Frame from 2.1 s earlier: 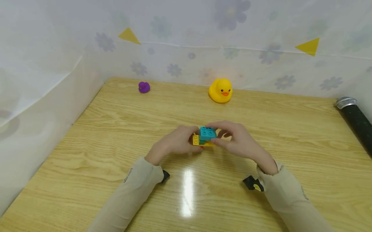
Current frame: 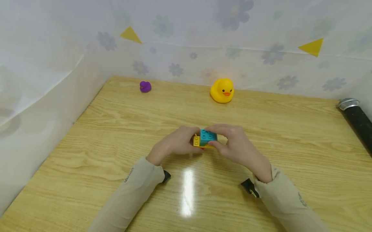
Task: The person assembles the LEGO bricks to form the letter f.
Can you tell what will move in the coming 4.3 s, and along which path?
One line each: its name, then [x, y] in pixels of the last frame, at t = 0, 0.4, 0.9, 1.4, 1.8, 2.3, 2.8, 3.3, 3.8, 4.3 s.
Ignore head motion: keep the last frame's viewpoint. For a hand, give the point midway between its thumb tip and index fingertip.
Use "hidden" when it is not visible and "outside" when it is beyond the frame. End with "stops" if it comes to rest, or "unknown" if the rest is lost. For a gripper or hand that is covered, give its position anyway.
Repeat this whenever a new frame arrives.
multicolored LEGO letter f assembly: [205, 139] [205, 139] [205, 139] [206, 139] [207, 137] [208, 131] [208, 128] [208, 127] [208, 128] [208, 133]
left hand: [204, 146] [205, 145] [204, 144] [202, 141] [202, 139] [204, 132] [204, 128] [203, 127] [203, 127] [203, 132]
right hand: [209, 137] [208, 139] [210, 144] [211, 143] [212, 140] [217, 129] [219, 130] [219, 129] [219, 128] [217, 132]

